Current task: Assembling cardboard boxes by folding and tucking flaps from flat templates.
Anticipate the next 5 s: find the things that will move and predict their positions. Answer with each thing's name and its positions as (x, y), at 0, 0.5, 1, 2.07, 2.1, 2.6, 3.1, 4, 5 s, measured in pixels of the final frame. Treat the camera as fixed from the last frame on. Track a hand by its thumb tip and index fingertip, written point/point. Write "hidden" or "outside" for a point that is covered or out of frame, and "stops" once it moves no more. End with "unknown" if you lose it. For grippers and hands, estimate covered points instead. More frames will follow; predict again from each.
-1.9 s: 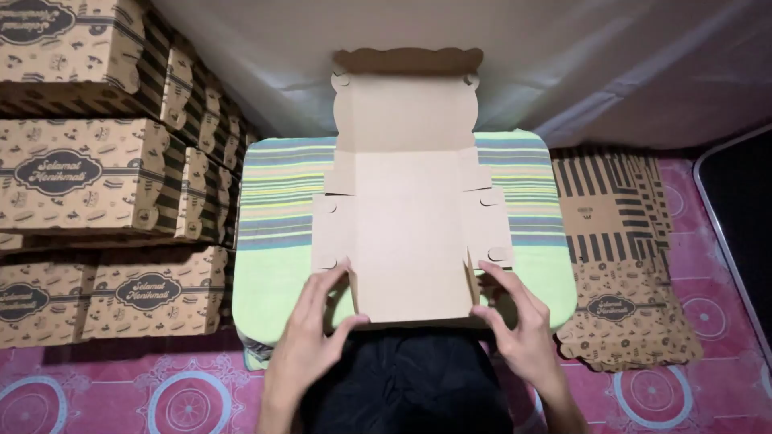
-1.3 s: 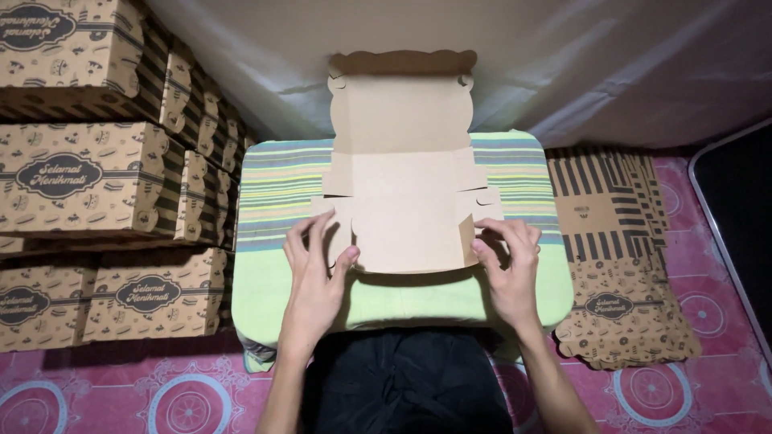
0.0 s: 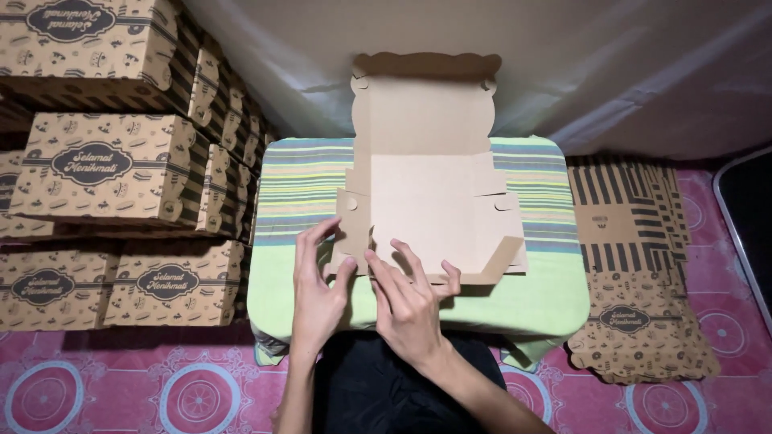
left hand: (354, 263)/(338, 217) (366, 260)/(337, 222) (366, 262)/(338, 229) (367, 267)/(366, 252) (367, 267)/(367, 253) (366, 269)/(365, 253) (369, 270)/(367, 253) (380, 272)/(371, 257) (363, 258)/(366, 222)
right hand: (376, 279)/(367, 248) (374, 276)/(369, 257) (376, 276)/(366, 262) (377, 276)/(367, 261) (377, 276)/(366, 261) (381, 285)/(365, 259) (384, 281)/(366, 258) (382, 259)/(380, 269) (537, 225)/(530, 217)

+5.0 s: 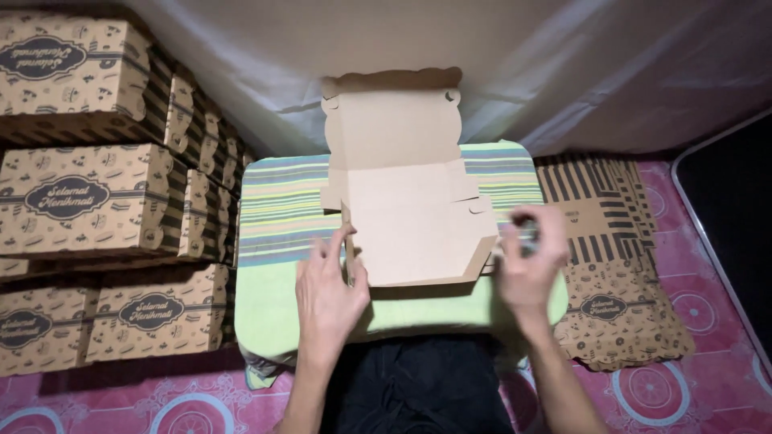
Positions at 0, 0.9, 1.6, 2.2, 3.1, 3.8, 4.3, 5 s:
left hand: (352, 263)/(353, 229) (467, 268)/(470, 261) (454, 257)/(459, 230) (458, 257)/(452, 222) (459, 256)/(451, 213) (458, 258)/(451, 217) (451, 259)/(458, 225) (454, 264)/(454, 219)
right hand: (513, 220)/(506, 213) (470, 255)/(485, 236) (467, 257)/(485, 239) (468, 257)/(485, 240) (472, 259)/(473, 252) (471, 261)/(472, 257) (468, 261)/(468, 256) (470, 258)/(461, 244)

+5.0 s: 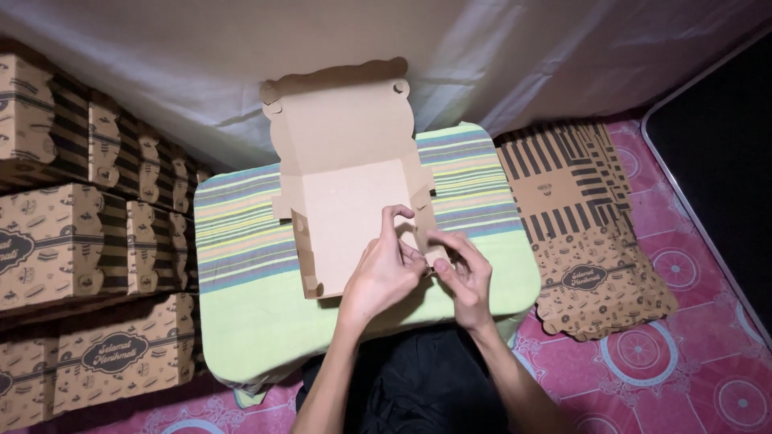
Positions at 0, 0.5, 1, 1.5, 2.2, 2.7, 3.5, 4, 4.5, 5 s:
brown cardboard box with scalloped lid: (353, 190) (356, 192) (353, 195) (352, 195) (359, 198) (369, 204) (359, 194) (360, 181) (363, 184) (362, 187)
left hand: (418, 266)/(412, 218) (412, 268)/(411, 222) (393, 244)/(386, 215) (303, 248)/(285, 202) (295, 234)/(297, 206) (305, 199)/(309, 188) (273, 179)/(260, 152) (296, 174)/(264, 169) (308, 190)/(316, 181) (294, 188)/(307, 187)
right hand: (433, 256)/(424, 242) (433, 262)/(431, 256) (439, 233)/(435, 200) (414, 209)/(415, 183) (431, 214)/(420, 193) (416, 173)/(416, 141) (412, 174)/(402, 159) (417, 171)/(407, 167) (428, 165)/(407, 157) (422, 175)/(413, 174)

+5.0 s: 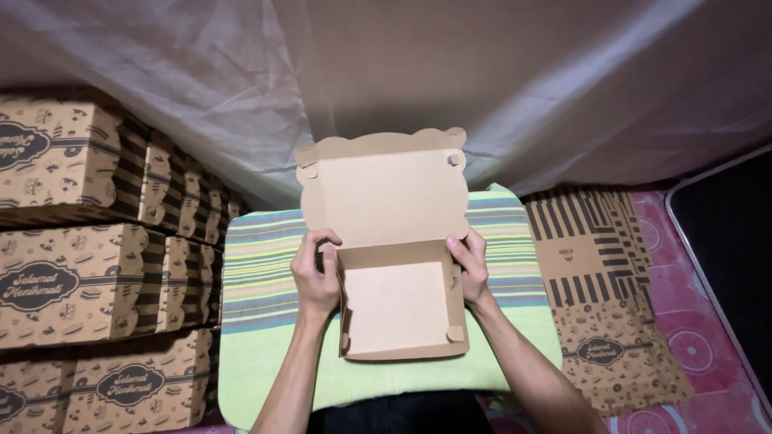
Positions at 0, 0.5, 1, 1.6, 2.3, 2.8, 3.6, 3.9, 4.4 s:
left hand: (327, 245)/(339, 243) (336, 246)/(345, 239) (336, 256)/(336, 239) (337, 258)/(332, 238) (446, 277)/(440, 242) (441, 265)/(439, 249) (438, 263)/(441, 258) stops
right hand: (451, 241)/(441, 238) (448, 236)/(438, 251) (450, 247)/(436, 241) (446, 254)/(444, 237) (440, 258)/(433, 242) (436, 254)/(438, 239) (459, 257)/(459, 244) (457, 259)/(453, 247) (441, 274)/(448, 250)

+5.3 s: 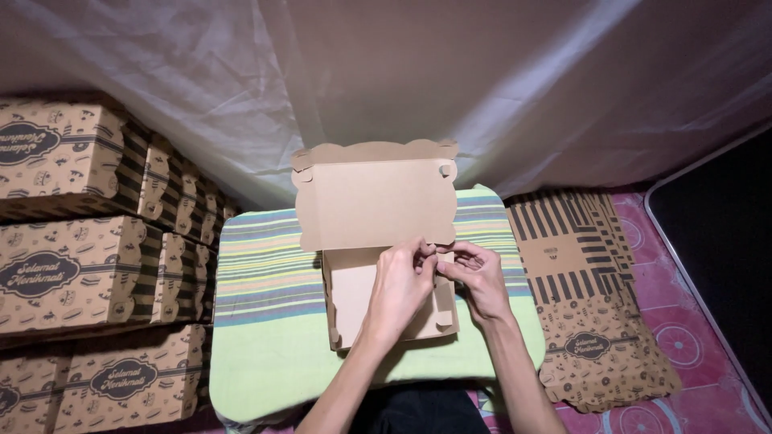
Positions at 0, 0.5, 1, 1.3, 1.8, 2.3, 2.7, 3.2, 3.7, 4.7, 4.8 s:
left hand: (433, 262)/(433, 261) (426, 259)/(431, 255) (421, 261)/(428, 248) (423, 260)/(428, 250) (425, 258)/(434, 253) (427, 261)/(435, 261) (419, 262)/(431, 267) (414, 264)/(426, 271) (414, 269)/(422, 274) (316, 280)/(313, 255) (314, 278)/(317, 259)
right hand: (430, 270)/(435, 248) (430, 268)/(435, 251) (432, 270)/(439, 252) (435, 272)/(442, 253) (445, 262)/(442, 248) (440, 263)/(437, 251) (430, 255)/(442, 261) (438, 259)/(452, 263) (436, 261)/(437, 244) (334, 255)/(322, 257) (332, 260)/(330, 268)

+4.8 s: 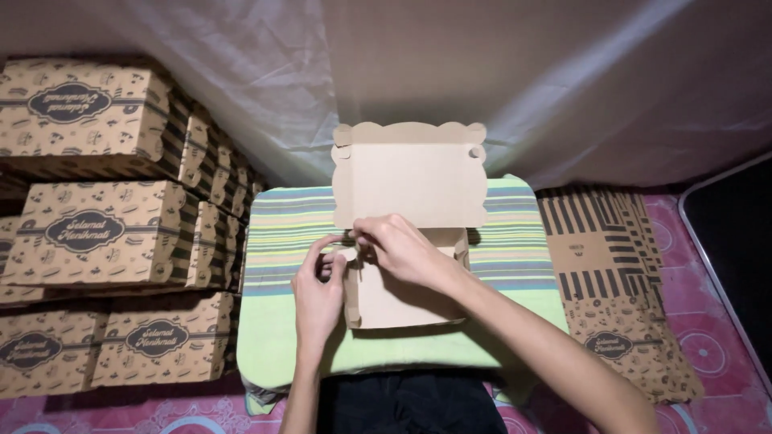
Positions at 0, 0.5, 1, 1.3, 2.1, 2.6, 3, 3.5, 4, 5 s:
left hand: (340, 257)/(344, 238) (358, 262)/(356, 251) (356, 260)/(354, 248) (355, 259)/(352, 250) (356, 260)/(352, 249) (360, 261)/(358, 251) (367, 261)/(361, 249) (359, 261)/(360, 249) (362, 266)/(355, 270) (357, 269)/(349, 274)
right hand: (359, 241)/(357, 248) (366, 250)/(362, 255) (364, 251)/(359, 257) (364, 252)/(361, 258) (365, 253)/(360, 256) (361, 253)/(350, 253) (367, 246)/(357, 227) (369, 255)/(365, 261) stops

